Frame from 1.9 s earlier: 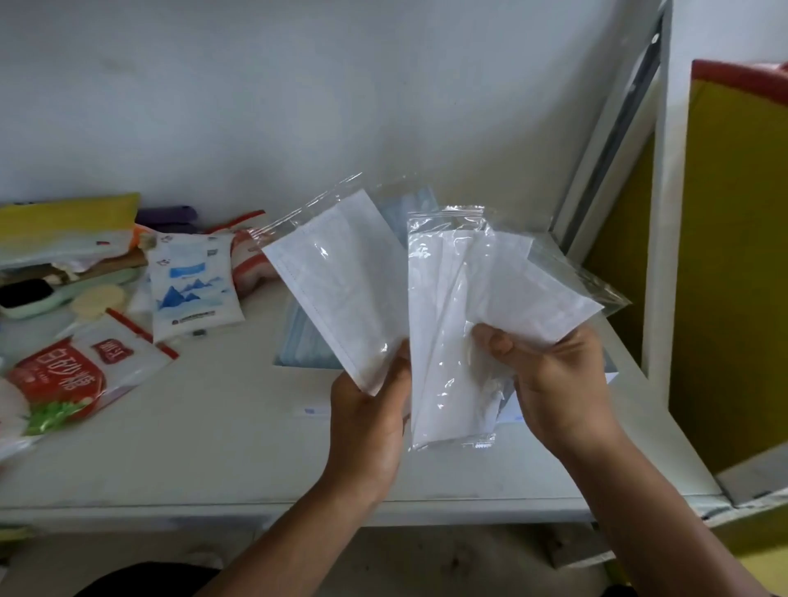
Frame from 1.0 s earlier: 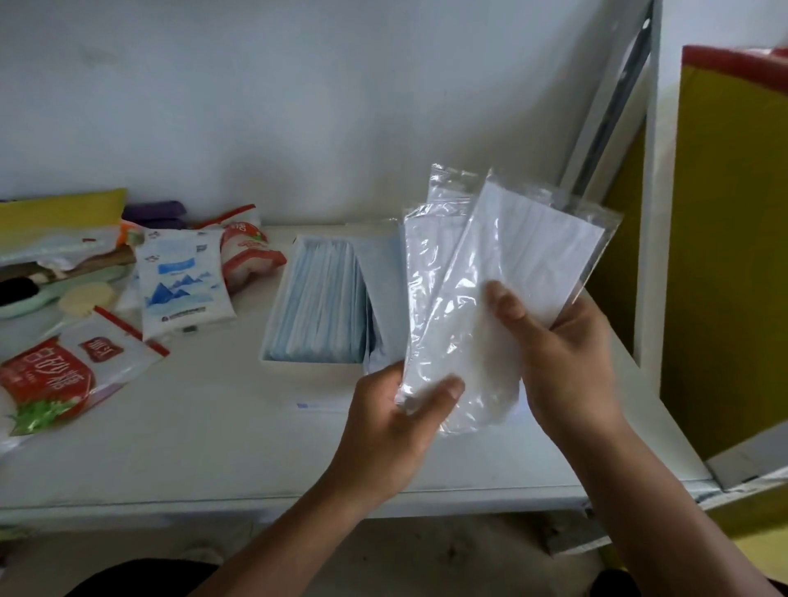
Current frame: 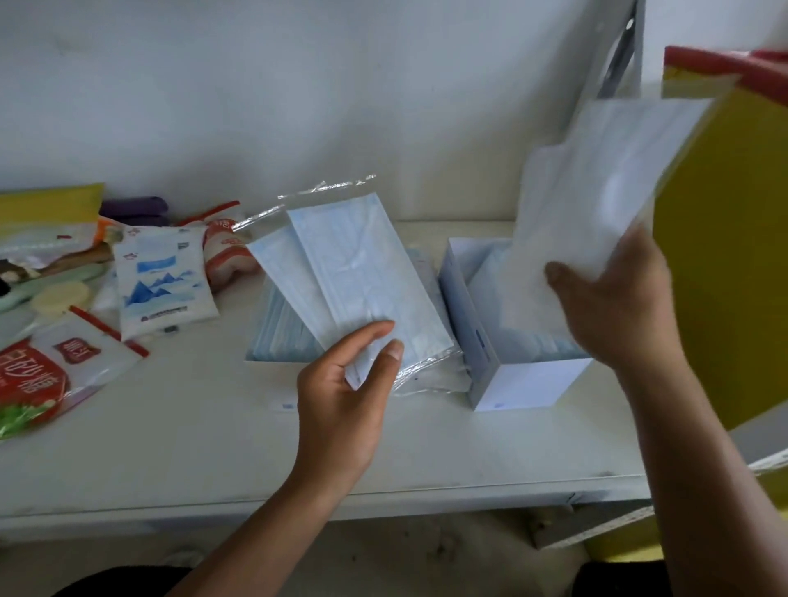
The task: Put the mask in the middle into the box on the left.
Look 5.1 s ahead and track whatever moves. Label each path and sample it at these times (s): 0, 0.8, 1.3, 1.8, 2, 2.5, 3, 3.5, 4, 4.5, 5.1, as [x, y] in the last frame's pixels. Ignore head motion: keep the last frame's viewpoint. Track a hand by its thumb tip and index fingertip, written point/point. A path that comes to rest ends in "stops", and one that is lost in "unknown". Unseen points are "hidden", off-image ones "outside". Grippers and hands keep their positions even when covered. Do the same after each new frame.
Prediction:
bunch of wrapped white masks: [597, 209] [497, 304] hidden hidden hidden hidden [473, 305] stops
bunch of wrapped pale blue masks: [357, 283] [366, 290] [443, 302] [465, 287] [459, 286] [397, 259] [335, 284] [311, 296] [321, 309] hidden hidden
wrapped blue masks with ear loops: hidden hidden hidden hidden hidden hidden [161, 194] [157, 182] [169, 188] [247, 195] [449, 254]
left hand: [396, 343]/[399, 328] [401, 353]/[405, 337] [417, 368]/[365, 294] [340, 319]/[344, 322] [319, 315]/[314, 315] [303, 309]/[292, 325] [124, 231]/[140, 265] [131, 227]/[147, 255] [142, 230]/[158, 255] [212, 243]/[214, 278] [398, 323]/[425, 306]
right hand: [559, 262]/[597, 222] [510, 290]/[524, 290] [435, 307]/[437, 292] [450, 293]/[450, 285] [444, 294]/[443, 284] [394, 260]/[397, 255] [345, 272]/[352, 263] [328, 281]/[332, 277] [331, 273]/[328, 265] [354, 196]/[341, 235] [430, 283]/[428, 278]

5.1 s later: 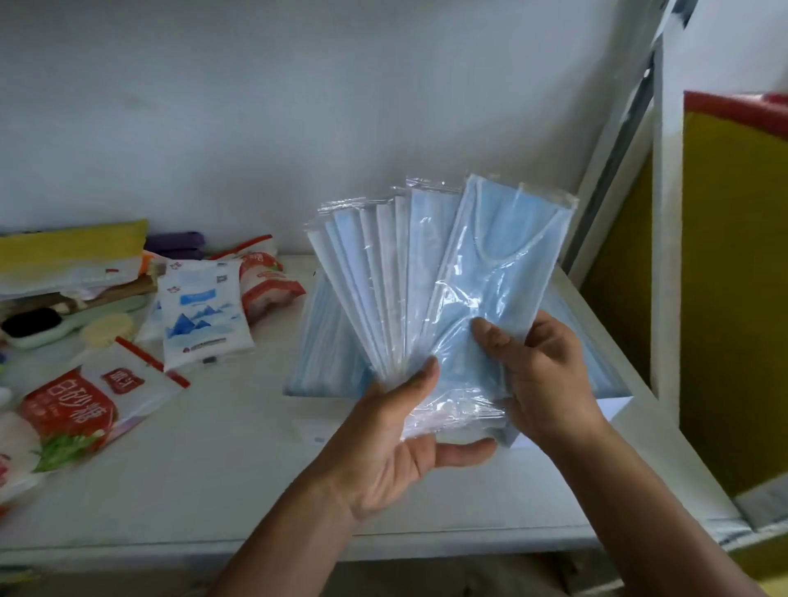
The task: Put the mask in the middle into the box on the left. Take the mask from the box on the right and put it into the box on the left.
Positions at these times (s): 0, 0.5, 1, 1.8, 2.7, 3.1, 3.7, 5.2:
wrapped blue masks with ear loops: [492, 295] [521, 301] [527, 310] [532, 269] [359, 329] [366, 339] hidden hidden
bunch of wrapped white masks: [392, 277] [369, 282] [376, 274] [272, 240] [201, 248] [209, 250] [327, 258] [502, 317]
fan of wrapped pale blue masks: [351, 283] [315, 293] [283, 287] [132, 265] [79, 268] [83, 270] [182, 257] [337, 286]
single wrapped white mask: hidden [288, 297] [261, 308] [91, 293] [28, 296] [40, 295] [149, 259] [274, 292]
left hand: [447, 363]/[468, 344] [429, 353]/[421, 325] [408, 353]/[415, 340] [291, 314]/[266, 299] [230, 306]/[197, 298] [231, 306]/[203, 297] [333, 329]/[307, 306] [411, 363]/[410, 353]
right hand: [473, 323]/[470, 317] [490, 329]/[495, 313] [492, 335]/[505, 317] [500, 302]/[503, 293] [369, 311]/[370, 311] [370, 312]/[376, 314] [390, 290]/[386, 299] [486, 344]/[483, 327]

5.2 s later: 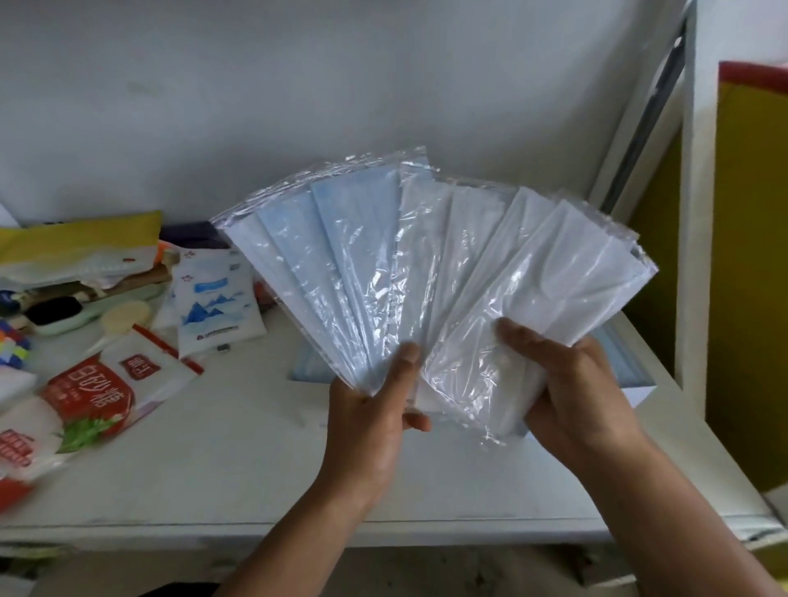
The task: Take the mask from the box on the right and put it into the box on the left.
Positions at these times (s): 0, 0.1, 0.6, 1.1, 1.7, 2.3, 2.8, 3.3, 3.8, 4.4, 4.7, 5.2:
bunch of wrapped white masks: [517, 302] [526, 302] [502, 305] [669, 234] [555, 307] [548, 308] [543, 328] hidden hidden hidden hidden [551, 340]
fan of wrapped pale blue masks: [345, 271] [357, 271] [363, 276] [337, 269] [338, 270] [339, 271] [363, 272] [460, 304] [517, 302] [479, 320] [466, 313] [365, 287]
single wrapped white mask: [281, 277] [291, 280] [301, 287] [237, 288] [242, 283] [243, 281] [268, 279] [338, 287] [374, 292] [385, 220] [458, 227] [580, 240]
left hand: [421, 349]/[420, 339] [417, 347]/[417, 333] [458, 377]/[433, 346] [383, 336]/[364, 303] [381, 334]/[375, 314] [381, 333]/[372, 308] [394, 340]/[382, 310] [415, 335]/[414, 327] [417, 334]/[434, 339] [434, 349]/[442, 333] [459, 379]/[417, 325] [367, 336]/[369, 340]
right hand: [499, 331]/[497, 312] [500, 330]/[497, 314] [484, 332]/[480, 348] [647, 246]/[652, 249] [579, 313]/[591, 334] [577, 300]/[566, 309] [559, 314]/[553, 314] [484, 326]/[494, 318] [504, 326]/[509, 286] [474, 351]/[456, 326] [460, 346]/[467, 347] [570, 277]/[579, 240]

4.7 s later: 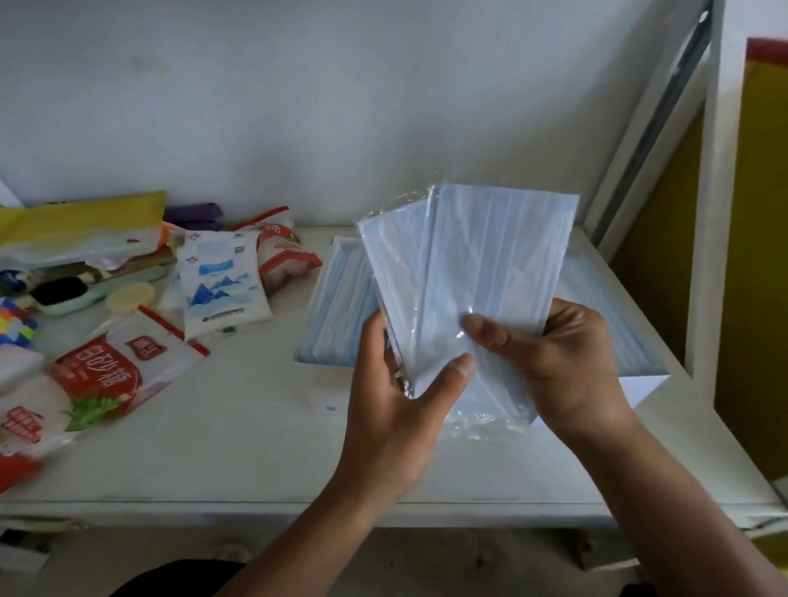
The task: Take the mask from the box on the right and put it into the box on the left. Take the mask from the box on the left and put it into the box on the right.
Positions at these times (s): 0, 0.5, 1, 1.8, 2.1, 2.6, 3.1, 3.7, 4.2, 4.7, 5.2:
fan of wrapped pale blue masks: [478, 295] [375, 267] [383, 271] [369, 225] [355, 252] [378, 280] [373, 287] [392, 292] [384, 306] stops
single wrapped white mask: [472, 207] [597, 221] [558, 304] hidden hidden hidden hidden hidden hidden hidden hidden
left hand: [470, 362]/[427, 307] [377, 317]/[379, 321] [378, 316]/[381, 309] [376, 309]/[376, 295] [351, 307]/[330, 273] [374, 308]/[356, 290] [337, 309]/[339, 319] [361, 330]/[377, 312] [359, 321]/[338, 316] [334, 314]/[329, 329] [357, 316]/[339, 323]
right hand: [471, 328]/[479, 330] [586, 260]/[596, 221] [582, 324]/[598, 251] [515, 263]/[506, 281] [511, 279]/[501, 288] [497, 290]/[490, 297] [495, 296]/[484, 299] [401, 355]/[375, 325] [374, 375]/[365, 340] [376, 374]/[369, 341] [441, 314]/[435, 289]

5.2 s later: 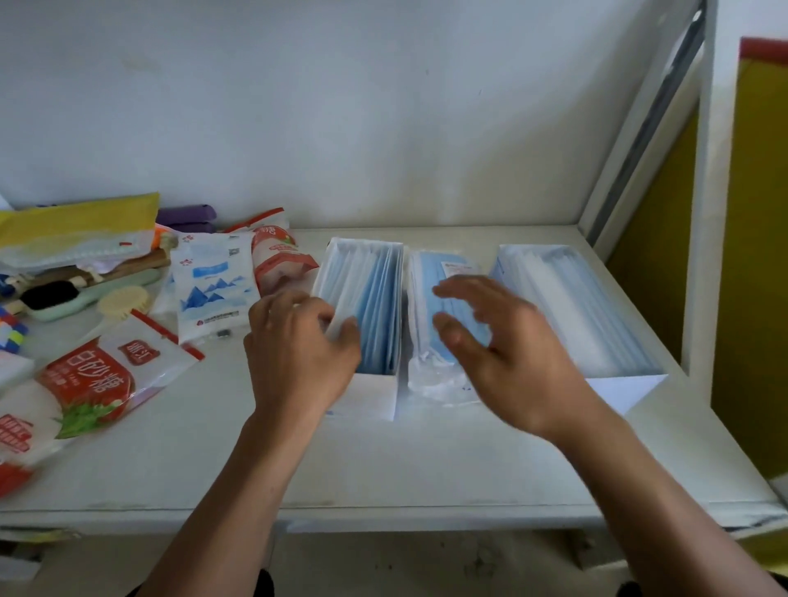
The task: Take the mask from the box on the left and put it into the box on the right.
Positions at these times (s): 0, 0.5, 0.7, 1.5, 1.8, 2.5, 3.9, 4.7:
single wrapped white mask: hidden hidden [589, 309] [496, 249] [464, 284] [654, 197] hidden hidden
bunch of wrapped blue masks with ear loops: hidden hidden [610, 303] [427, 223] [384, 270] [386, 269] [468, 307] [487, 287]
left hand: [354, 319]/[335, 325] [352, 309]/[339, 300] [348, 312]/[338, 304] [483, 342]/[451, 270] [462, 334]/[455, 309] [403, 316]/[394, 282] [446, 339]/[434, 308] [437, 328]/[427, 311]
right hand: [438, 316]/[431, 290] [605, 311]/[601, 329] [586, 328]/[606, 310] [546, 284]/[531, 314] [489, 309]/[485, 321] [664, 229]/[651, 268] [489, 320]/[506, 286] [504, 320]/[500, 300]

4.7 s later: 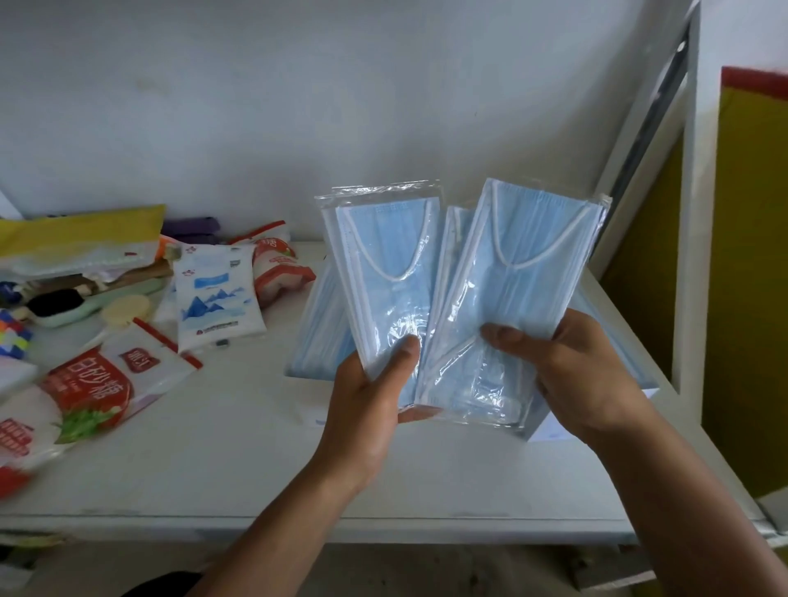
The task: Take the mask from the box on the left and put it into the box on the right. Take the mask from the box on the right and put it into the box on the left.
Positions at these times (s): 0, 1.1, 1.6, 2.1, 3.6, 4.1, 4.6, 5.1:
bunch of wrapped blue masks with ear loops: [474, 302] [496, 298] [508, 294] [517, 293] [570, 276] [562, 260] [507, 295] [520, 285]
few wrapped white masks: hidden [349, 272] [370, 275] [376, 281] [439, 282] [380, 258] [379, 269] [376, 288]
single wrapped blue mask with ear loops: hidden [327, 272] [329, 275] [319, 280] [300, 254] [460, 299] [462, 292] [489, 280]
left hand: [425, 341]/[417, 324] [417, 343]/[412, 323] [407, 332]/[402, 323] [415, 345]/[403, 322] [319, 298]/[330, 277] [447, 355]/[431, 415] [447, 354]/[453, 353] [429, 344]/[429, 311]
right hand: [490, 335]/[488, 315] [488, 324]/[496, 311] [485, 327]/[491, 326] [491, 333]/[490, 313] [530, 310]/[522, 285] [480, 339]/[472, 301] [465, 331]/[458, 307] [492, 320]/[472, 292]

